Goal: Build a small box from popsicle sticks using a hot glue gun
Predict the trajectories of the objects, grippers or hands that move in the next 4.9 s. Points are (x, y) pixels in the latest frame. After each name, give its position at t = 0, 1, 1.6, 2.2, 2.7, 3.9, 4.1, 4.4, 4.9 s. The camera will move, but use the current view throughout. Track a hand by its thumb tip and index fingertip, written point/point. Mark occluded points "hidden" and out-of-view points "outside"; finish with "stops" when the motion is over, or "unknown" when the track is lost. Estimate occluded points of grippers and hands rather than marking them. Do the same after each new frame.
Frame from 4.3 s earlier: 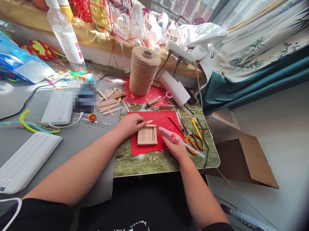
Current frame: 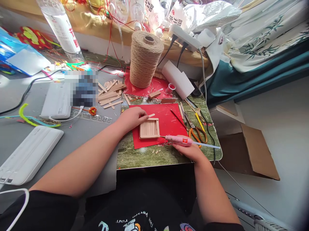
pink hot glue gun: (180, 140) (183, 124) stops
wooden popsicle stick: (150, 116) (149, 114) (159, 124) (163, 126) (160, 127) stops
left hand: (148, 117)/(145, 119) (154, 114)/(149, 115) (161, 127)/(157, 126) (159, 141)/(159, 120) (154, 139)/(157, 120) stops
right hand: (172, 145)/(168, 138) (188, 137)/(191, 133) (162, 126)/(159, 126) (162, 125)/(163, 128) (160, 124)/(162, 129) (159, 127)/(163, 131) (158, 127)/(162, 130) (160, 130)/(162, 121) (159, 132)/(159, 121)

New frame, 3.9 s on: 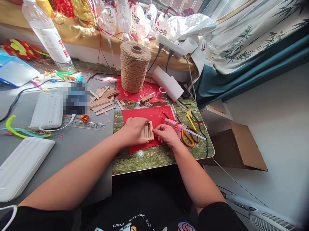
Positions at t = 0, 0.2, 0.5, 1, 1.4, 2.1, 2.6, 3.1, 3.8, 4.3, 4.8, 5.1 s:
small popsicle stick box: (146, 132) (146, 131) (146, 132) (146, 132) (151, 129) (152, 131) (148, 128) stops
left hand: (148, 142)/(150, 123) (148, 142)/(150, 124) (148, 141)/(150, 123) (149, 141)/(150, 123) (150, 138)/(158, 121) (151, 139)/(161, 129) (149, 135)/(156, 117) stops
right hand: (152, 130)/(156, 133) (151, 130)/(155, 133) (153, 133)/(154, 124) (152, 135)/(152, 124) (161, 134)/(163, 120) (158, 134)/(163, 120) (155, 136)/(151, 124) (154, 136)/(150, 123) stops

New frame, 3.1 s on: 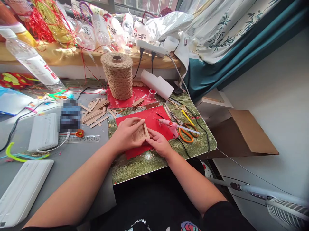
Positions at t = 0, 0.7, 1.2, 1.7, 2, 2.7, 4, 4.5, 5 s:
pink hot glue gun: (170, 124) (170, 124) (170, 124) (170, 124) (170, 124) (170, 124) (169, 125) (149, 130) (149, 132)
small popsicle stick box: (141, 133) (140, 132) (141, 132) (141, 132) (141, 132) (136, 131) (134, 137) stops
left hand: (143, 140)/(147, 121) (143, 139)/(147, 121) (144, 139)/(147, 120) (143, 139)/(146, 121) (144, 139)/(146, 120) (139, 131)/(135, 117) (127, 126)/(126, 126) (128, 128)/(127, 127) (127, 129)/(127, 128)
right hand: (146, 139)/(142, 127) (147, 137)/(143, 127) (146, 137)/(143, 128) (146, 137)/(142, 127) (146, 137)/(142, 127) (151, 139)/(151, 131) (164, 132)/(163, 123) (142, 138)/(140, 131) (143, 138)/(142, 137)

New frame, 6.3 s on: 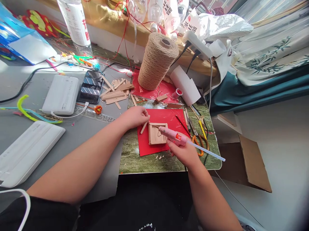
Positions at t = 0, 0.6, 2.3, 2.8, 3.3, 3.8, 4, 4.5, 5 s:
pink hot glue gun: (174, 135) (172, 152) (180, 142) (189, 129) stops
wooden popsicle stick: (144, 126) (144, 127) (144, 127) (151, 127) (153, 132) (154, 135) stops
left hand: (148, 120)/(147, 119) (148, 121)/(147, 120) (149, 120)/(147, 119) (154, 119)/(151, 116) (154, 124)/(144, 118) (155, 127)/(145, 120) stops
right hand: (166, 142)/(162, 131) (168, 157)/(161, 150) (174, 144)/(173, 142) (184, 130)/(183, 123) (189, 138)/(195, 133) (161, 135)/(158, 130) (157, 133)/(155, 130) (153, 133)/(154, 130) (152, 133)/(153, 130)

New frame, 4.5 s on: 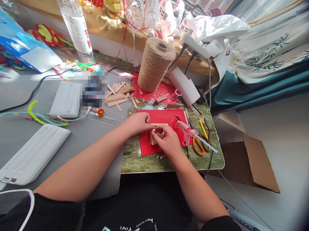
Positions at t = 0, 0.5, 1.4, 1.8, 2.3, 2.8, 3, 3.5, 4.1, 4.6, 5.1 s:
small popsicle stick box: (158, 134) (158, 134) (158, 134) (158, 134) (158, 134) (160, 133) (163, 132) (170, 133) (172, 138) (172, 138) (168, 124)
left hand: (153, 127)/(146, 123) (153, 127)/(146, 124) (152, 130)/(146, 126) (151, 130)/(147, 126) (151, 130)/(147, 126) (155, 124)/(149, 123) (160, 127)/(155, 121) (166, 135)/(166, 126) (164, 139)/(170, 130) (166, 143)/(171, 129) (167, 123)/(165, 119)
right hand: (154, 133)/(154, 130) (153, 133)/(153, 130) (156, 144)/(151, 135) (159, 148)/(154, 143) (158, 149)/(154, 142) (165, 139)/(172, 128) (167, 139)/(174, 128) (181, 144)/(185, 132) (183, 149)/(187, 136) (190, 144)/(189, 133) (181, 136)/(173, 134)

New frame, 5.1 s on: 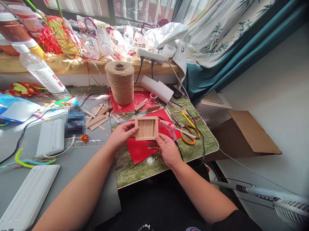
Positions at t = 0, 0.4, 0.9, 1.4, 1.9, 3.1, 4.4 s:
small popsicle stick box: (147, 128) (148, 127) (148, 127) (145, 132) (148, 137) (146, 133) (140, 136)
left hand: (140, 129)/(142, 125) (141, 132)/(139, 132) (140, 129)/(141, 131) (136, 123)/(139, 121) (139, 128)/(141, 126) (139, 129)/(139, 126) (109, 121)/(109, 120)
right hand: (156, 136)/(151, 136) (154, 133)/(148, 134) (155, 134)/(150, 135) (153, 138)/(148, 138) (156, 135)/(150, 131) (157, 136)/(153, 130) (173, 141)/(179, 131)

